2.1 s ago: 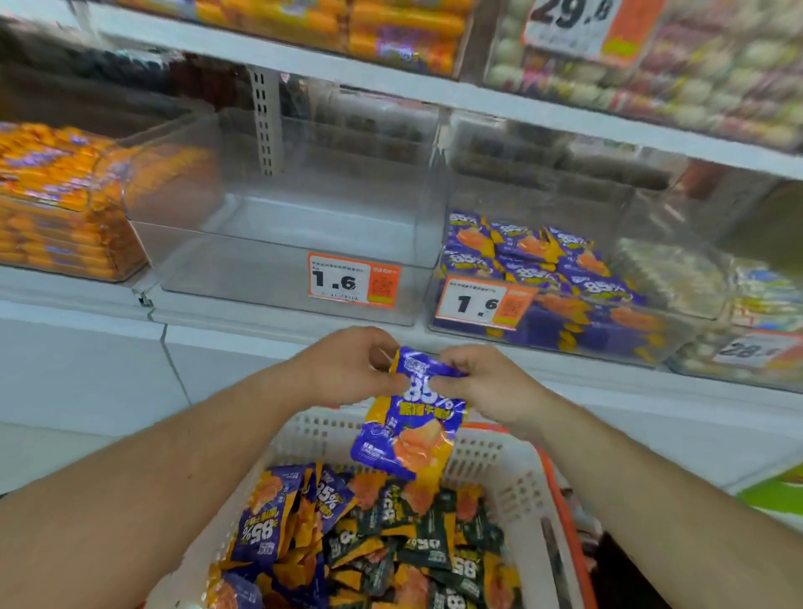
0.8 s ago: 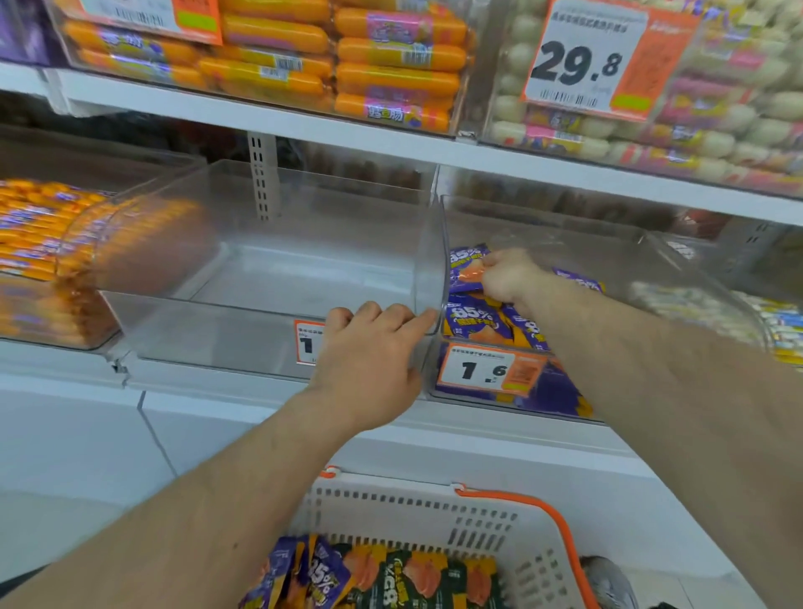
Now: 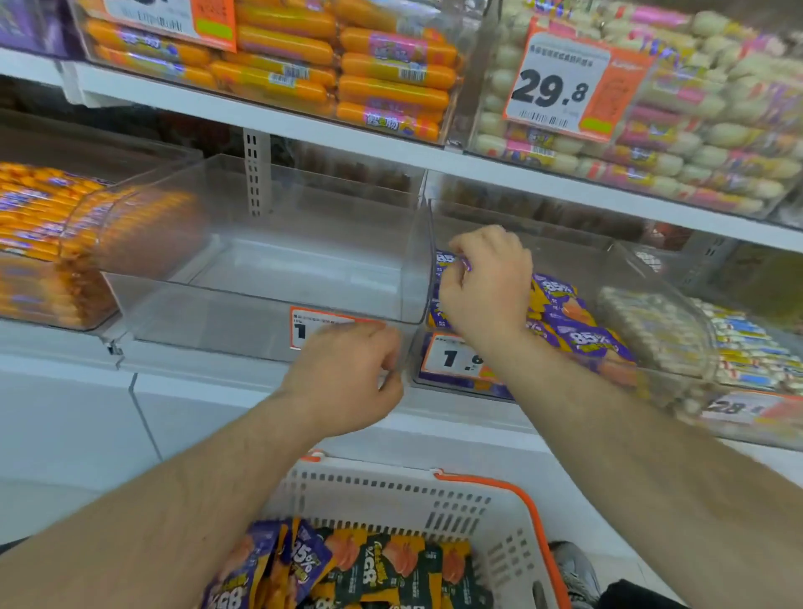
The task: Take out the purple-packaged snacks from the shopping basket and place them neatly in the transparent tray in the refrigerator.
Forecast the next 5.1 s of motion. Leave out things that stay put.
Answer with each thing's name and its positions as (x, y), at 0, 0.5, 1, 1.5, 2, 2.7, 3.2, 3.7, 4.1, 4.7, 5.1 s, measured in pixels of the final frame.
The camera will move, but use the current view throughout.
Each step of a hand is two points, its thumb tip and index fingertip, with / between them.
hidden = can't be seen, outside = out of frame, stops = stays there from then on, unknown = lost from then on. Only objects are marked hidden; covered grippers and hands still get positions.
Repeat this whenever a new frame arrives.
purple snack packet: hidden hidden outside outside (417, 530) (487, 319) (526, 272) (509, 282) stops
left hand: (395, 371)/(387, 364) (298, 513)/(290, 500) (306, 519)/(300, 507) (314, 519)/(296, 523) (372, 487)/(368, 430) (393, 245)/(419, 250) (442, 349)/(431, 283) (450, 352)/(435, 277) (451, 352)/(440, 275) (356, 478)/(377, 477) (367, 514)/(370, 491)
right hand: (462, 263)/(453, 250) outside outside (401, 564)/(389, 558) (458, 486)/(448, 481) (531, 365)/(520, 322) (549, 294)/(546, 270) (521, 305)/(527, 286) (524, 308)/(523, 284) (425, 501)/(430, 510) outside/(393, 564)

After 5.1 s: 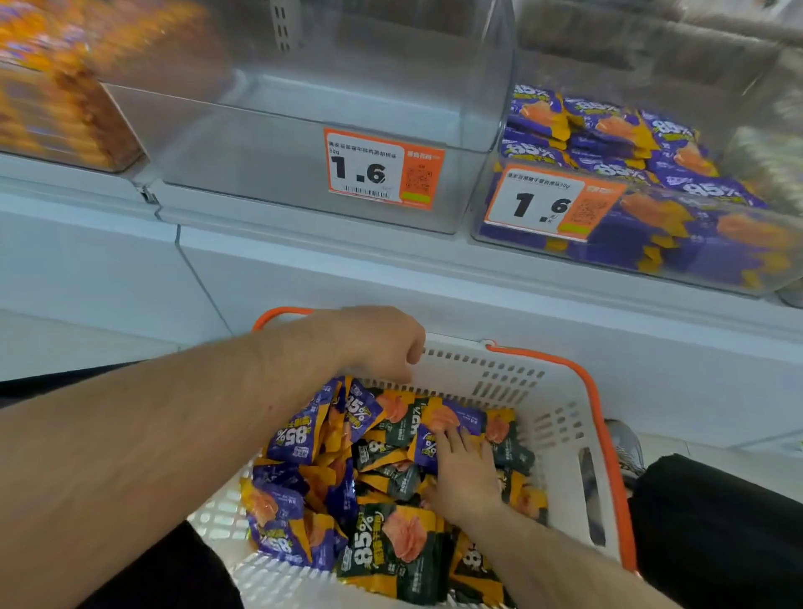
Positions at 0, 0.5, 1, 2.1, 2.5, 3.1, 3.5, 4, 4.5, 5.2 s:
purple snack packet: (447, 432) (454, 398) (492, 276) (703, 118) (674, 130) (672, 125) (684, 124) stops
purple snack packet: (360, 409) (360, 409) (360, 409) (360, 409) (360, 409) (360, 409) (360, 409) (360, 411) (376, 412) (461, 235)
left hand: (416, 371)/(418, 352) (436, 376)/(434, 349) (497, 280)/(483, 289) (484, 231)/(490, 146) (485, 227)/(489, 145) (495, 218)/(504, 122) (477, 273)/(508, 228) (352, 371)/(339, 367) (354, 361)/(366, 343) (432, 172)/(437, 176)
right hand: (424, 478)/(439, 419) (468, 380)/(471, 396) (553, 225)/(558, 262) (664, 120)/(731, 126) (639, 138)/(692, 158) (656, 157)/(677, 160) (617, 105)/(647, 174) (365, 413)/(378, 413) (385, 387)/(389, 390) (515, 263)/(506, 205)

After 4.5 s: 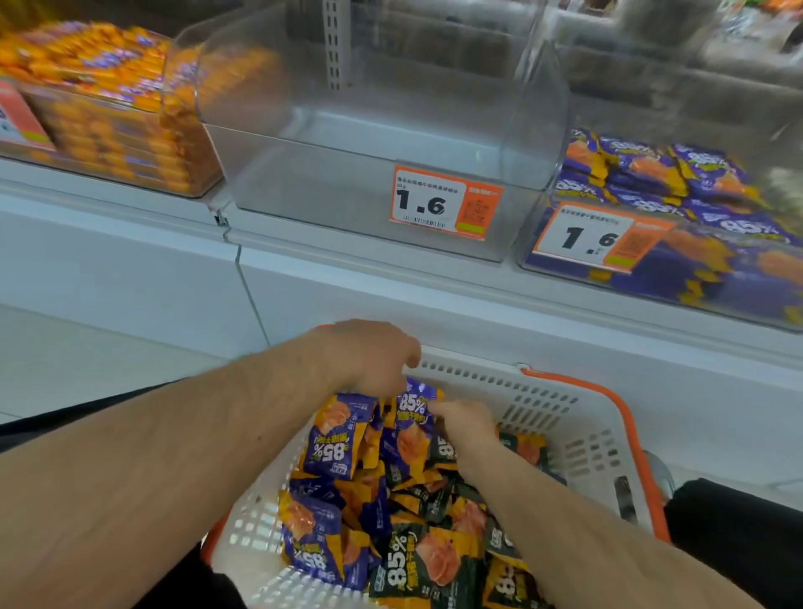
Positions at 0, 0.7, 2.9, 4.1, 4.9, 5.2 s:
purple snack packet: (412, 429) (518, 262) (588, 185) stops
purple snack packet: (338, 434) (338, 434) (338, 433) (609, 234) (701, 184) (666, 213)
left hand: (402, 378)/(411, 361) (498, 207)/(503, 211) (370, 389)/(375, 377) (561, 244)/(565, 250) (520, 283)/(555, 202) (519, 273)/(565, 184)
right hand: (424, 405)/(427, 408) (571, 291)/(567, 239) (336, 470)/(350, 471) (688, 259)/(719, 249) (771, 158)/(749, 157) (722, 197)/(720, 198)

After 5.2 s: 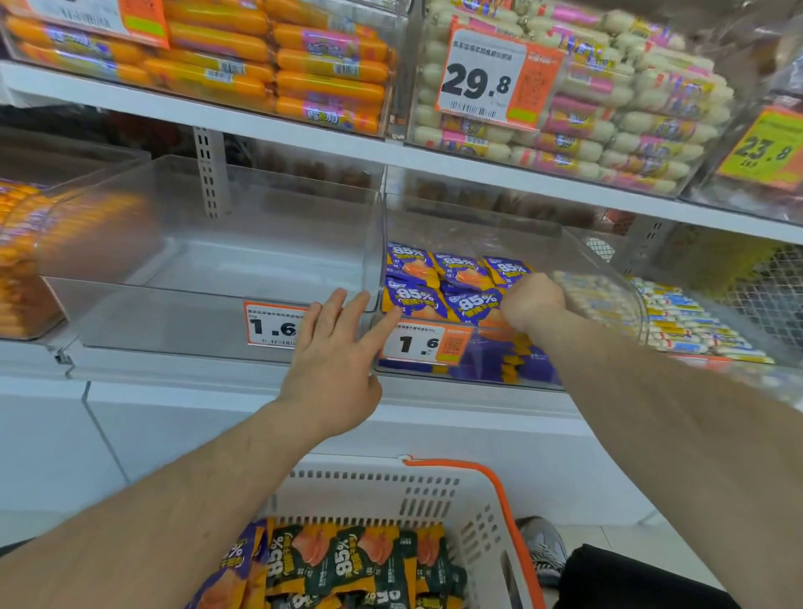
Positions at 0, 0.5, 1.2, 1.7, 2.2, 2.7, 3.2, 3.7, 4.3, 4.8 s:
purple snack packet: (233, 570) (233, 570) (207, 588) (282, 553) (400, 430) (488, 305) (543, 305) (531, 319) stops
left hand: (368, 379)/(391, 304) (365, 397)/(392, 347) (223, 528)/(219, 520) (260, 503)/(253, 495) (374, 414)/(369, 413) (439, 338)/(440, 316) (388, 387)/(406, 304) (390, 375)/(404, 300) (270, 502)/(281, 482) (244, 507)/(252, 495)
right hand: (510, 302)/(512, 301) (515, 287)/(514, 266) (232, 596)/(234, 576) (310, 531)/(300, 523) (440, 414)/(433, 407) (462, 348)/(507, 314) (509, 313)/(554, 320) (516, 324)/(554, 325) (285, 551)/(286, 562) (251, 582)/(263, 575)

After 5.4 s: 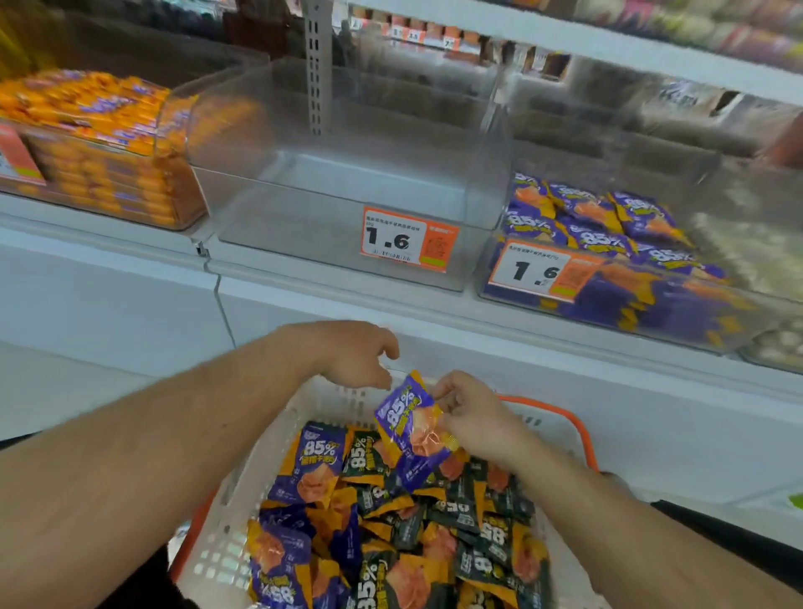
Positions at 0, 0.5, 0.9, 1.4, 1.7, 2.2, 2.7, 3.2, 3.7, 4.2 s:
purple snack packet: (415, 429) (472, 319) (597, 172) (532, 176) (527, 185) (527, 184) (534, 194) stops
purple snack packet: hidden hidden hidden hidden hidden hidden hidden (330, 524) (372, 476) (461, 379)
left hand: (392, 376)/(399, 349) (463, 286)/(458, 278) (508, 215)/(500, 154) (480, 245)/(494, 213) (483, 242)/(495, 211) (480, 254)/(492, 204) (380, 395)/(367, 386) (349, 430)/(341, 428) (359, 420)/(361, 409) (435, 359)/(433, 328)
right hand: (444, 421)/(431, 401) (527, 327)/(519, 310) (639, 213)/(636, 169) (544, 192)/(551, 171) (534, 203)/(539, 179) (541, 205)/(544, 194) (433, 362)/(423, 348) (331, 515)/(338, 521) (404, 452)/(400, 458) (508, 375)/(510, 363)

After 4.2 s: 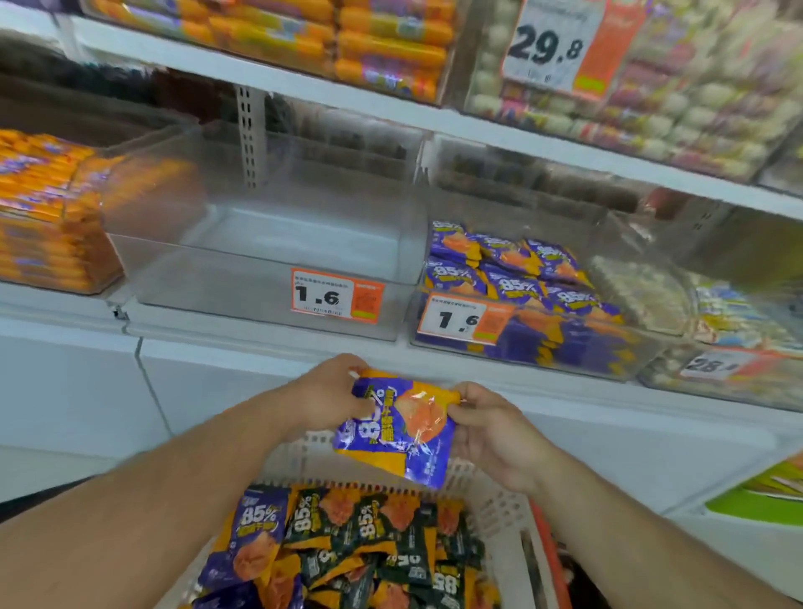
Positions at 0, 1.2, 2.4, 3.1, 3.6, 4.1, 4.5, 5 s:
purple snack packet: (399, 426) (508, 246) stops
purple snack packet: hidden hidden (282, 583) (277, 590) (338, 530) (418, 384) (557, 245) (578, 247)
left hand: (372, 408)/(371, 376) (427, 287)/(422, 249) (358, 386)/(373, 379) (291, 459)/(291, 456) (329, 439)/(339, 420) (386, 346)/(382, 335) (447, 262)/(435, 220) (417, 351)/(425, 285)
right hand: (443, 419)/(442, 407) (525, 247)/(522, 238) (427, 322)/(423, 323) (282, 566)/(293, 575) (367, 489)/(364, 501) (450, 396)/(452, 367) (559, 297)/(565, 257) (592, 248)/(595, 239)

